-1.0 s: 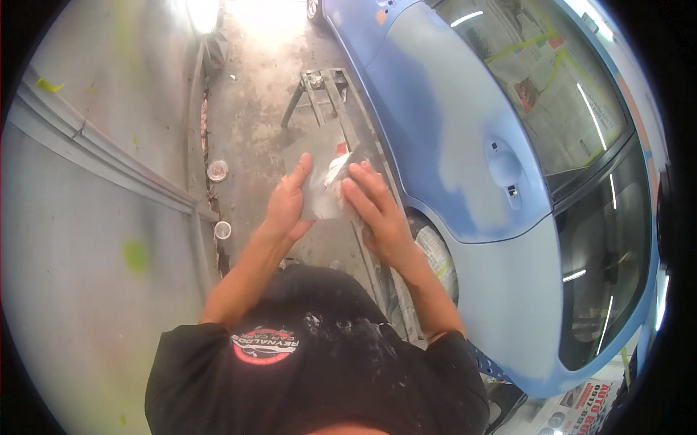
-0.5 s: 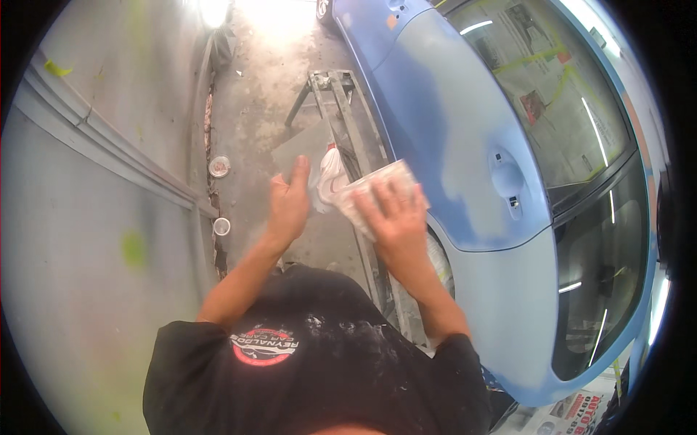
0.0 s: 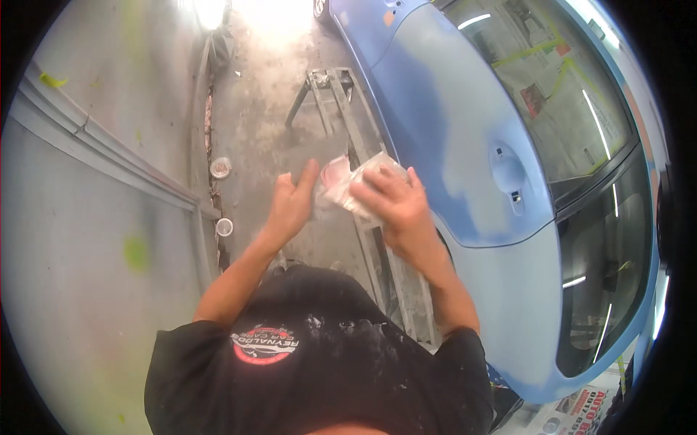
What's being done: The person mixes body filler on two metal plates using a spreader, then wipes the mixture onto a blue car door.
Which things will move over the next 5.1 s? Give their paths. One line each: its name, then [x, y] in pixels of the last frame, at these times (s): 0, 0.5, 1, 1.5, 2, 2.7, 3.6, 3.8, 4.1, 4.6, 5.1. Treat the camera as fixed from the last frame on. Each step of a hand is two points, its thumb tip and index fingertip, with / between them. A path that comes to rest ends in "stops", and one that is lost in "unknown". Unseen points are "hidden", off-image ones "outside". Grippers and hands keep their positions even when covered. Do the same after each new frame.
square metal mixing plate: [318, 176] [331, 173] [302, 151] [329, 176] [323, 158] [327, 169] [307, 141] [325, 163] [332, 174] [336, 176] [303, 147]
metal spreader plate: [368, 187] [393, 170] [369, 207] [386, 179] [367, 187] [376, 173] [361, 202] [369, 194] [378, 166] [400, 156] [360, 200]
left hand: [309, 158]/[320, 180] [323, 160]/[328, 183] [278, 124]/[305, 133] [312, 156]/[334, 157] [316, 154]/[329, 177] [314, 155]/[329, 175] [279, 117]/[304, 120] [303, 144]/[329, 143] [316, 155]/[342, 153] [329, 162]/[340, 175] [283, 128]/[301, 131]
right hand: [385, 205]/[363, 176] [398, 192]/[384, 160] [380, 223]/[363, 209] [391, 198]/[374, 177] [368, 211]/[351, 182] [387, 189]/[375, 152] [368, 222]/[353, 206] [366, 215]/[366, 192] [381, 194]/[370, 172] [407, 178]/[390, 152] [367, 227]/[353, 207]

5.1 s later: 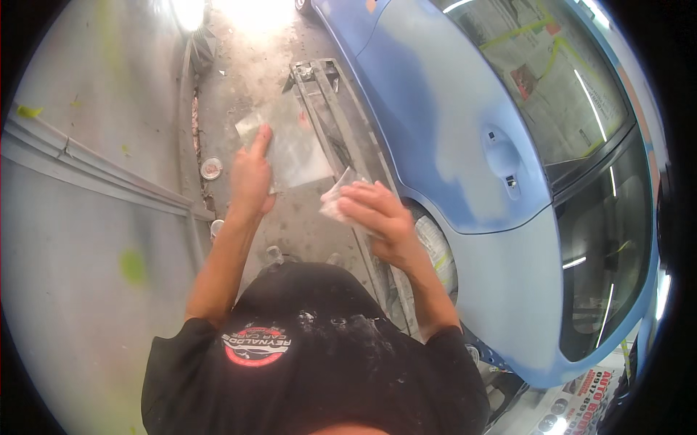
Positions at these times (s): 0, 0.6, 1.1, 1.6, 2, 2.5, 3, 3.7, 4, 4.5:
square metal mixing plate: [286, 147] [301, 165] [317, 176] [322, 187] [325, 164] [306, 174] [285, 127] [308, 36] [311, 21] outside
metal spreader plate: [348, 198] [356, 196] [401, 181] [367, 178] [358, 183] [347, 211] [356, 121] [337, 32] [345, 29] [315, 21]
left hand: [264, 129]/[284, 129] [272, 146]/[301, 144] [301, 160]/[317, 163] [309, 167]/[331, 175] [320, 164]/[327, 179] [283, 151]/[310, 155] [260, 114]/[276, 121] [298, 27]/[309, 45] [294, 9]/[306, 18] outside/[311, 2]
right hand: [357, 224]/[341, 205] [368, 203]/[358, 181] [407, 180]/[401, 173] [373, 196]/[364, 173] [369, 201]/[339, 182] [339, 239]/[339, 211] [359, 145]/[344, 113] [357, 46]/[334, 26] [352, 42]/[337, 21] [304, 30]/[299, 20]

